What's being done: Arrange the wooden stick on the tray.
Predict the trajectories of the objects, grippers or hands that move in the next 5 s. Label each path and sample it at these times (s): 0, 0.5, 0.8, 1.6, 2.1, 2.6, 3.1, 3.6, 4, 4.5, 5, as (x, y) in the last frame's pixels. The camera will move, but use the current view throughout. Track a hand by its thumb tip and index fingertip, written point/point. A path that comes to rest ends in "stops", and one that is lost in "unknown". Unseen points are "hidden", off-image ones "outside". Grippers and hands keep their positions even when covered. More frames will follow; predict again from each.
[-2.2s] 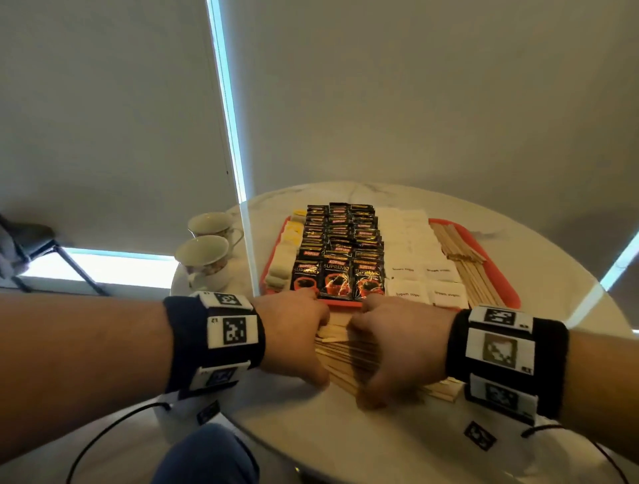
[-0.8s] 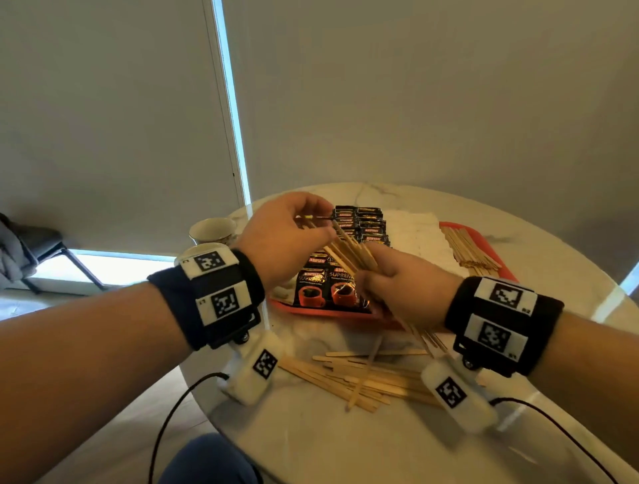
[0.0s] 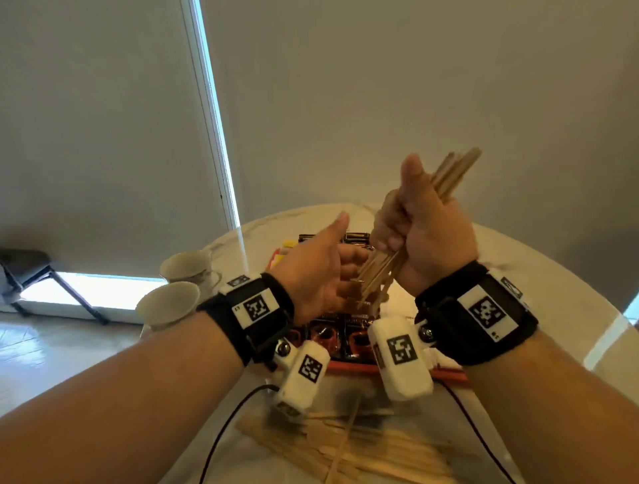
bundle of wooden stir sticks: (419, 222) (389, 212) (392, 213) (356, 189) (363, 195) (369, 193) (364, 244) (467, 271) (491, 323) (497, 331) (499, 333)
left hand: (348, 215)/(385, 267) (349, 201)/(386, 227) (354, 178)/(384, 216) (375, 150)/(393, 178) (392, 178)/(369, 120) (395, 151)/(397, 163) (346, 171)/(365, 172) (448, 195)/(448, 219) (470, 296)/(469, 291) (486, 332)/(474, 298) (496, 342)/(478, 302)
right hand: (413, 161)/(414, 216) (365, 186)/(372, 209) (360, 207)/(371, 225) (382, 178)/(366, 202) (374, 198)/(362, 211) (372, 205)/(374, 214) (361, 221)/(372, 232) (443, 261)/(466, 260) (469, 308)/(483, 306) (491, 317)/(503, 317) (499, 331)/(502, 316)

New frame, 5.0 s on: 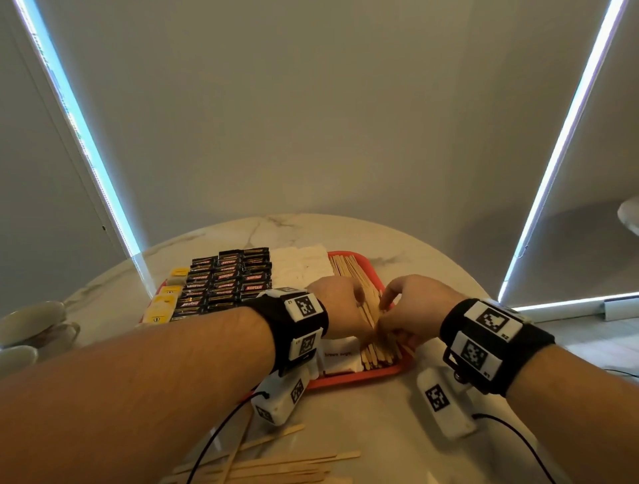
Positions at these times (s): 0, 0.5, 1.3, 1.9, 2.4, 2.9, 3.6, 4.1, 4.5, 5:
bundle of wooden stir sticks: (266, 467) (266, 467) (266, 467) (266, 467) outside (195, 480) (183, 441) (192, 408) (171, 447) (181, 355)
left hand: (375, 336)/(362, 299) (377, 346)/(369, 299) (376, 341)/(366, 304) (343, 291)/(340, 285) outside/(177, 464) outside/(166, 471) (126, 451)/(140, 438) (126, 418)/(131, 401) (110, 482)/(108, 453) (131, 349)/(137, 327)
right hand: (375, 325)/(379, 309) (385, 318)/(383, 313) (397, 359)/(378, 304) (350, 323)/(340, 315) outside/(220, 461) outside (213, 464)/(193, 442) (181, 434)/(192, 439) outside/(165, 482) (170, 389)/(165, 398)

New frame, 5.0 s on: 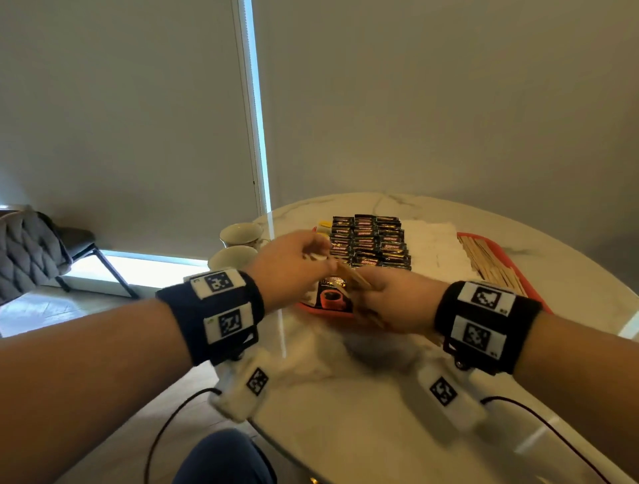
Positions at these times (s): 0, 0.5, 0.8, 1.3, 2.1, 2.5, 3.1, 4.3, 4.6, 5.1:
bundle of wooden stir sticks: (353, 277) (407, 232) (425, 208) (472, 175) (404, 209) (394, 189) (391, 174) (495, 236) (484, 253) (488, 258)
left hand: (335, 259)/(334, 246) (392, 176)/(406, 160) (410, 149)/(421, 148) (400, 180)/(438, 217) (421, 164)/(438, 192) (403, 139)/(419, 172) (393, 141)/(392, 132) (481, 218)/(479, 223) (467, 243)/(464, 245) (478, 251)/(474, 242)
right hand: (355, 296)/(351, 300) (384, 212)/(393, 235) (404, 176)/(420, 201) (472, 135)/(467, 174) (384, 226)/(386, 231) (411, 172)/(399, 201) (409, 176)/(402, 197) (490, 231)/(495, 245) (476, 238)/(495, 248) (489, 244)/(501, 254)

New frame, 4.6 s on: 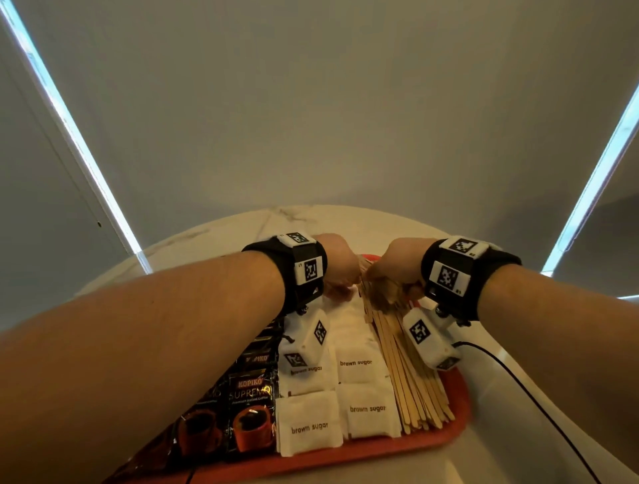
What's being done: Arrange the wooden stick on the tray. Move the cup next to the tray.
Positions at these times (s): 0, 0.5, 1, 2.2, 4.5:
bundle of wooden stir sticks: (379, 284) (385, 288) (384, 289) (309, 234) (309, 234)
red tray of coffee and sugar sachets: (285, 351) (285, 351) (285, 351) (285, 351) (224, 275)
left hand: (356, 278)/(355, 278) (370, 286)/(366, 271) (369, 291)/(368, 273) (386, 281)/(383, 271) (174, 306)/(171, 310)
right hand: (365, 270)/(387, 282) (381, 275)/(397, 284) (394, 276)/(397, 281) (430, 331)/(428, 324) (329, 277)/(333, 273)

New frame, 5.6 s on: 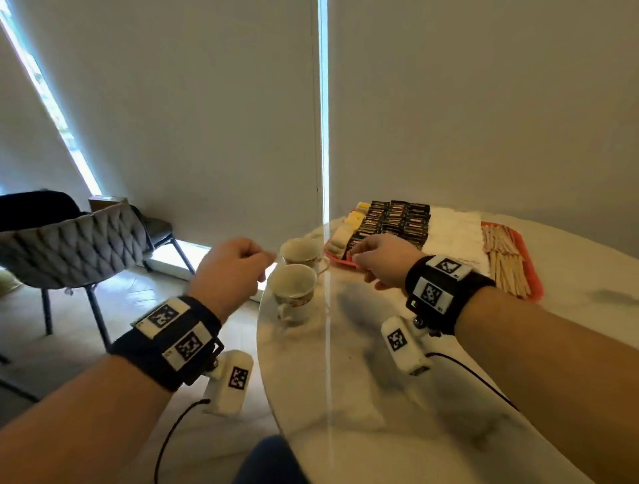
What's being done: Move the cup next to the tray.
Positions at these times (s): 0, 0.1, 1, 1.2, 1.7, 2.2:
white patterned teacup: (294, 290) (294, 290) (331, 288) (431, 278) (602, 271) (562, 244)
white patterned teacup: (303, 254) (303, 254) (382, 250) (487, 251) outside (635, 255)
left hand: (271, 253)/(267, 267) (281, 277)/(260, 295) (319, 261)/(321, 272) (421, 255)/(423, 266) (597, 270)/(605, 278) (561, 256)/(572, 260)
right hand: (353, 256)/(351, 254) (336, 255)/(337, 255) (404, 256)/(397, 261) (509, 264)/(500, 271) outside outside/(636, 274)

